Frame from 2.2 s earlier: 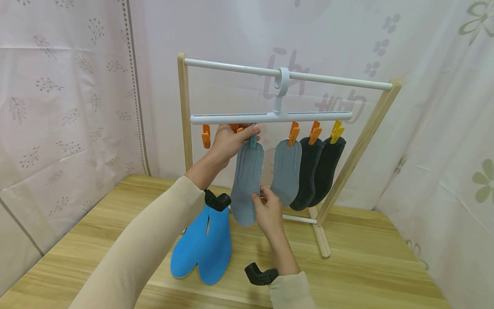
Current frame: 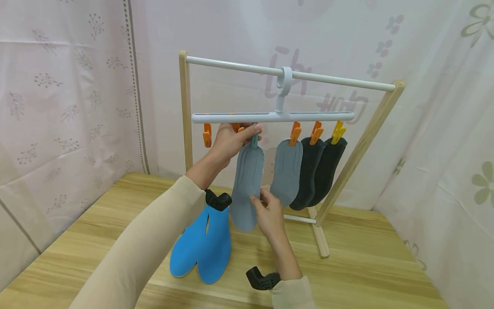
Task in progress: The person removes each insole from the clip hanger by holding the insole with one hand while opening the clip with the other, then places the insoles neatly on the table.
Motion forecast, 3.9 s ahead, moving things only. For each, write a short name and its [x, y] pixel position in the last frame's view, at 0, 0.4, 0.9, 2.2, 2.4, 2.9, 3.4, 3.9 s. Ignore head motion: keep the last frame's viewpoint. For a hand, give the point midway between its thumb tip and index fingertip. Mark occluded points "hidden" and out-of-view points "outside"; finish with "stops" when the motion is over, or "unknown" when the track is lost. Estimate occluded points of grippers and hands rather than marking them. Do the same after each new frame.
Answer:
gray insole: [247, 187] [247, 197] [244, 208] [242, 229] [242, 230] [239, 235] stops
right hand: [260, 193] [261, 203] [259, 210] [257, 223] [257, 226] [254, 230] [255, 235] [255, 238]

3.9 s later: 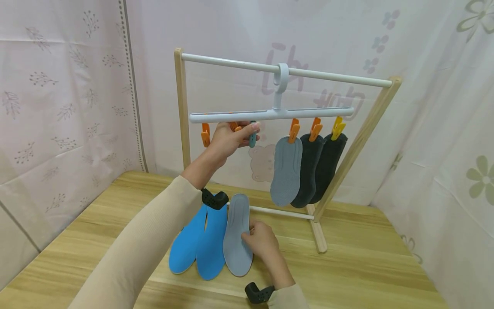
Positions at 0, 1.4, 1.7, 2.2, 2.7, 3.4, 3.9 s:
gray insole: [286, 171] [283, 171] [280, 169] [276, 173] [273, 179] [268, 181] [266, 182]
white clip hanger with colored clips: [275, 114] [274, 114] [272, 114] [273, 114] [271, 114] [263, 112] [260, 112]
left hand: [264, 126] [263, 127] [261, 127] [261, 128] [259, 129] [252, 126] [248, 124]
right hand: [253, 234] [297, 176] [297, 175] [291, 179] [287, 181] [285, 182] [282, 184]

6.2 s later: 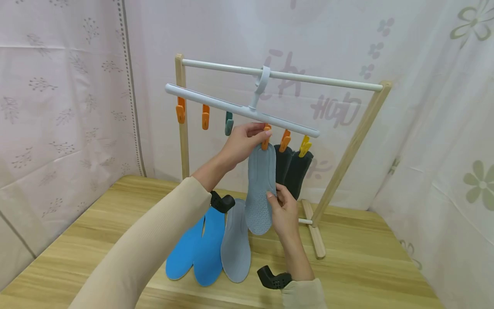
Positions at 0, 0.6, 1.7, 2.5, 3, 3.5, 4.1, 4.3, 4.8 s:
gray insole: [261, 188] [262, 188] [263, 188] [260, 203] [254, 217] [251, 232] [257, 237] stops
right hand: [277, 189] [277, 189] [278, 189] [275, 203] [268, 214] [263, 226] [271, 235] [275, 237] [277, 240]

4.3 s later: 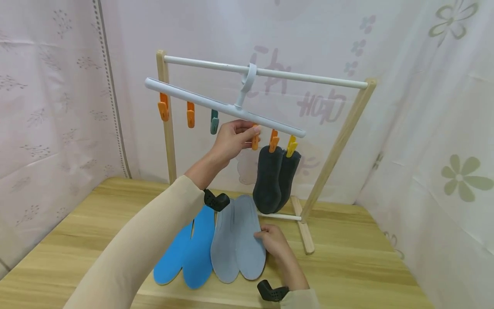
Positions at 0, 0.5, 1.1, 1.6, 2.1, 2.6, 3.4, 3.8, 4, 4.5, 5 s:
black insole: [268, 179] [268, 179] [268, 179] [269, 179] [271, 182] [278, 189] [279, 191] [280, 192] [281, 192] stops
left hand: [267, 128] [266, 130] [266, 130] [268, 131] [271, 133] [273, 132] [283, 133] [287, 136] [289, 138] [292, 137] [294, 137]
right hand: [265, 236] [267, 238] [284, 197] [287, 185] [281, 187] [285, 185] stops

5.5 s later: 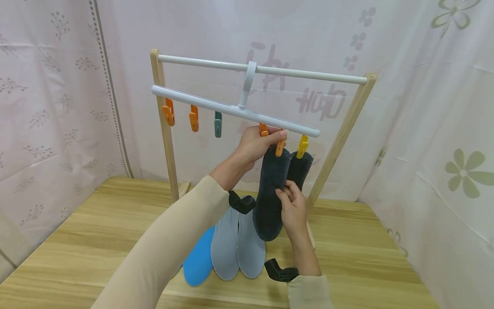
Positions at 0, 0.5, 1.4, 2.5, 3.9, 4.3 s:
black insole: [270, 192] [270, 195] [265, 218] [268, 234] stops
black insole: [298, 172] [298, 172] [298, 172] [298, 172] [291, 185] [294, 192]
right hand: [286, 185] [286, 189] [277, 204] [281, 219] [310, 183] [309, 186]

